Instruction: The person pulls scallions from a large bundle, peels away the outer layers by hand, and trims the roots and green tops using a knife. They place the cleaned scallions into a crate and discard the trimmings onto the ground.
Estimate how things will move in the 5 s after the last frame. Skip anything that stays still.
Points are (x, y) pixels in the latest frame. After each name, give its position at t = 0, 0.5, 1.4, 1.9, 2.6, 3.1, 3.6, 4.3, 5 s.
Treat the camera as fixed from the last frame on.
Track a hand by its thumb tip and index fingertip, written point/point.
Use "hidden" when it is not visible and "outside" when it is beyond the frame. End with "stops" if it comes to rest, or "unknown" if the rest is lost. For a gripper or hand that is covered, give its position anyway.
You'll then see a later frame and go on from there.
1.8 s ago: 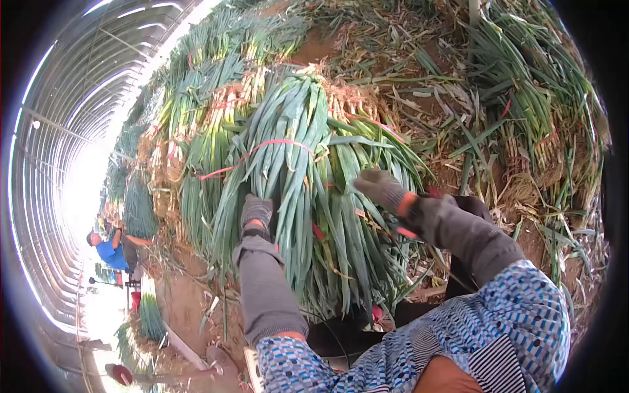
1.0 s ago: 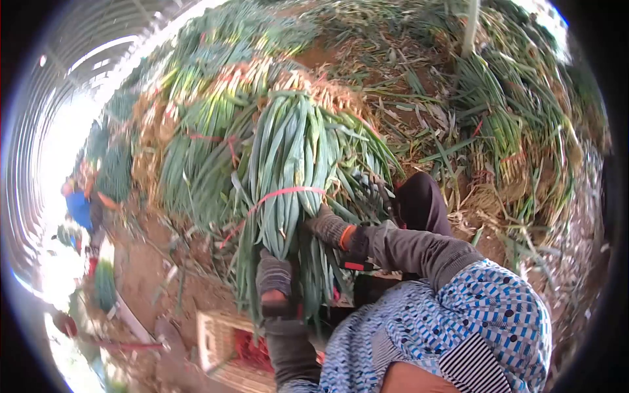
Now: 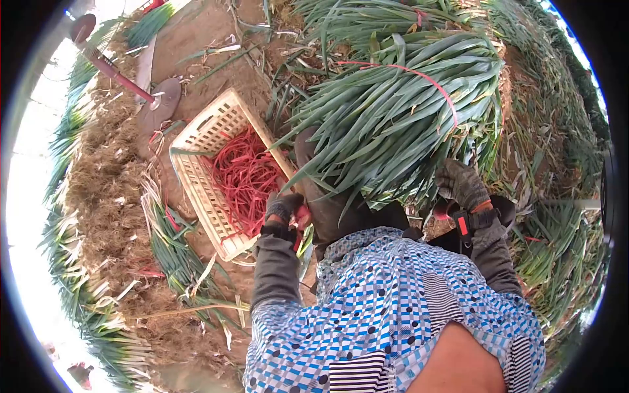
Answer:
large scallion bundle: (413, 106) (420, 87) stops
long knife with red handle: (300, 213) (305, 190) (481, 119) (479, 111) (545, 119) (535, 81) (526, 65) (546, 69) (560, 176)
red plastic leaf tie: (415, 73) (452, 77) (457, 110) (457, 109) outside (454, 34) (451, 36) (461, 38) (552, 45)
red plastic stem tie: hidden hidden hidden hidden hidden (542, 82) (542, 82) (540, 71) (538, 60)
left hand: (297, 194)/(295, 199) (321, 219)/(306, 192) (435, 99)/(432, 91) (437, 100)/(432, 94) unknown
right hand: (451, 162)/(443, 163) (445, 182)/(425, 165) (454, 156)/(443, 153) (449, 153)/(453, 150) (516, 120)/(510, 120) (498, 84)/(499, 84) (494, 65)/(494, 68) (521, 68)/(515, 62) (541, 172)/(535, 170)

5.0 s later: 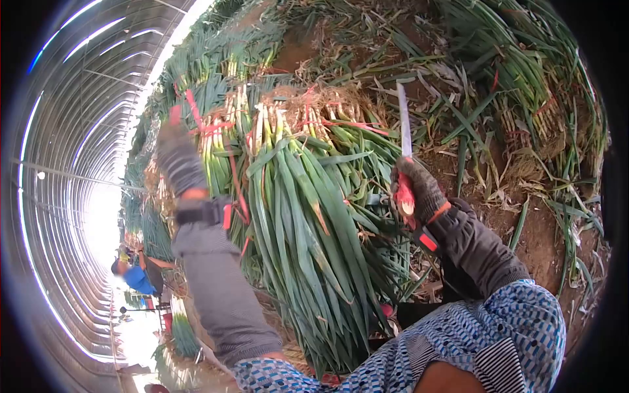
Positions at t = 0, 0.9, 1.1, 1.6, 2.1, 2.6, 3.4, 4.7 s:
long knife with red handle: (406, 147) (400, 146) (404, 161) (394, 207) (275, 325) outside outside hidden
red plastic leaf tie: (208, 133) (231, 116) (160, 205) hidden hidden hidden hidden hidden
red plastic stem tie: (236, 182) (274, 121) (195, 156) hidden hidden hidden hidden hidden
air nozzle with hose: (406, 245) (406, 245) (406, 245) (406, 245) (402, 247) (399, 248) (414, 243) (338, 236)
left hand: (186, 122)/(183, 117) (205, 116)/(208, 119) (119, 267)/(125, 270) (332, 378)/(331, 378) (283, 370)/(276, 358) outside outside (352, 242)/(352, 229)
right hand: (401, 163)/(398, 172) (408, 165)/(403, 174) (408, 169)/(405, 177) (401, 218)/(403, 223) (306, 343)/(304, 333) (395, 242)/(399, 227) (442, 252)/(439, 247) (356, 259)/(351, 258)

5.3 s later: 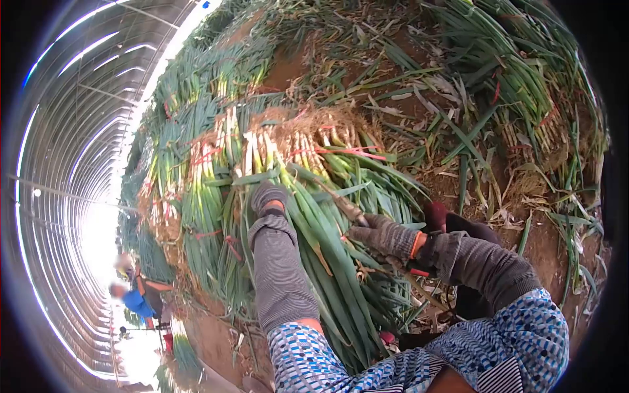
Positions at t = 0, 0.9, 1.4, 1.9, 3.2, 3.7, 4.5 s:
air nozzle with hose: (346, 206) (331, 289) (320, 310) (307, 293) (356, 222) (344, 247) (316, 314)
small bunch of scallions: (285, 201) (305, 292) (311, 313) (311, 322) (236, 209) (261, 245) (302, 326)
left hand: (282, 184)/(270, 186) (312, 299)/(312, 292) (325, 328)/(322, 315) (330, 348)/(324, 331) (241, 191)/(237, 196) (270, 240)/(261, 234) (315, 332)/(299, 320)
right hand: (349, 233)/(357, 230) (339, 307)/(348, 288) (326, 318)/(334, 295) (316, 304)/(328, 281) (355, 256)/(365, 234) (352, 274)/(357, 255) (325, 331)/(336, 309)

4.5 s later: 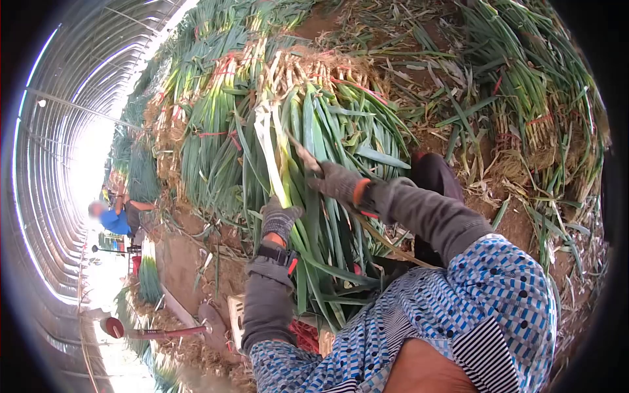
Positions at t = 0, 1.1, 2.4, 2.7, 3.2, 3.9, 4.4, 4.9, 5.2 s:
air nozzle with hose: (309, 160) (302, 160) (364, 104) (352, 135) (315, 159) (326, 199) (321, 194) (298, 167) (302, 176)
small bunch of scallions: (285, 201) (294, 226) (314, 119) (276, 149) (284, 206) (293, 207) (287, 209) (280, 214) (279, 216)
left hand: (295, 209)/(283, 196) (309, 232)/(305, 229) (322, 116)/(315, 117) (288, 143)/(287, 141) (291, 202)/(293, 201) (298, 197)/(298, 197) (292, 201)/(295, 199) (285, 210)/(287, 207) (283, 213)/(284, 212)
right hand: (310, 188)/(323, 178) (304, 182)/(313, 170) (355, 124)/(361, 128) (350, 160)/(356, 159) (315, 181)/(329, 171) (333, 225)/(341, 213) (324, 217)/(332, 205) (302, 186)/(312, 176) (303, 197)/(299, 186)

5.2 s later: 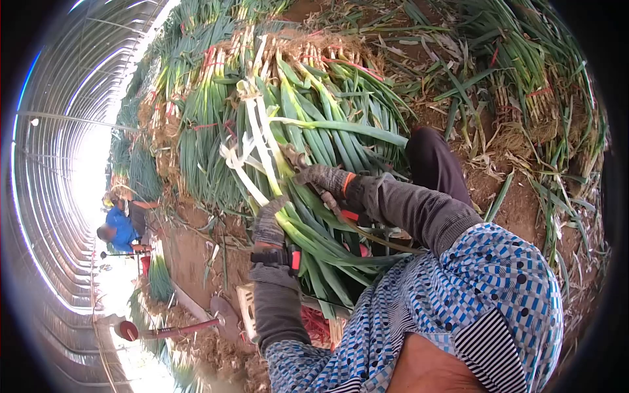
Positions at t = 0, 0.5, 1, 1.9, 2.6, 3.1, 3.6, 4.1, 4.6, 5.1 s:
air nozzle with hose: (296, 159) (304, 168) (316, 156) (370, 189) stops
small bunch of scallions: (276, 201) (289, 181) (284, 197) (223, 226) (251, 237) (267, 253) (270, 257) (278, 237) (227, 273) (222, 321)
pale scallion peel: hidden hidden hidden hidden hidden (303, 104) (415, 40) hidden hidden hidden
left hand: (280, 199)/(282, 197) (296, 173)/(297, 173) (291, 189)/(293, 188) (229, 257)/(235, 238) (256, 278)/(262, 240) (280, 266)/(295, 244) (283, 278)/(298, 260) (292, 238)/(279, 227) (238, 279)/(227, 270) (231, 321)/(220, 315)
right hand: (299, 181)/(295, 169) (306, 194)/(311, 186) (324, 186)/(332, 173) (310, 72)/(304, 75) (333, 43)/(336, 42) (307, 130)/(288, 126) (413, 42)/(416, 44) (307, 168)/(316, 177) (375, 41)/(371, 53) (284, 58)/(282, 63)

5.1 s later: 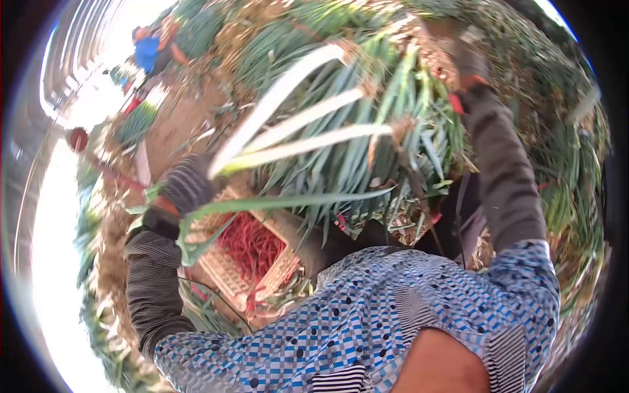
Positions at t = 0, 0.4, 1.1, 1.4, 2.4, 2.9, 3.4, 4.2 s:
air nozzle with hose: (415, 182) (415, 182) (413, 168) (399, 167) (440, 119) (459, 110) (460, 112) (452, 111)
small bunch of scallions: (224, 165) (82, 226) (221, 229) (202, 238) hidden hidden hidden hidden
single scallion: hidden hidden hidden hidden hidden (397, 71) (391, 70) (371, 62)
left hand: (228, 175)/(218, 162) (85, 239)/(76, 229) (227, 241)/(217, 225) (253, 201)/(235, 184) (427, 95)/(419, 84) (402, 80)/(394, 73) (388, 78)/(379, 71) (371, 66)/(368, 62)
right hand: (444, 44)/(438, 46) (454, 113)/(450, 116) (430, 198)/(431, 196) (422, 183)/(413, 191) (435, 133)/(436, 132) (459, 119)/(457, 120) (458, 122)/(450, 127) (453, 120)/(443, 127)

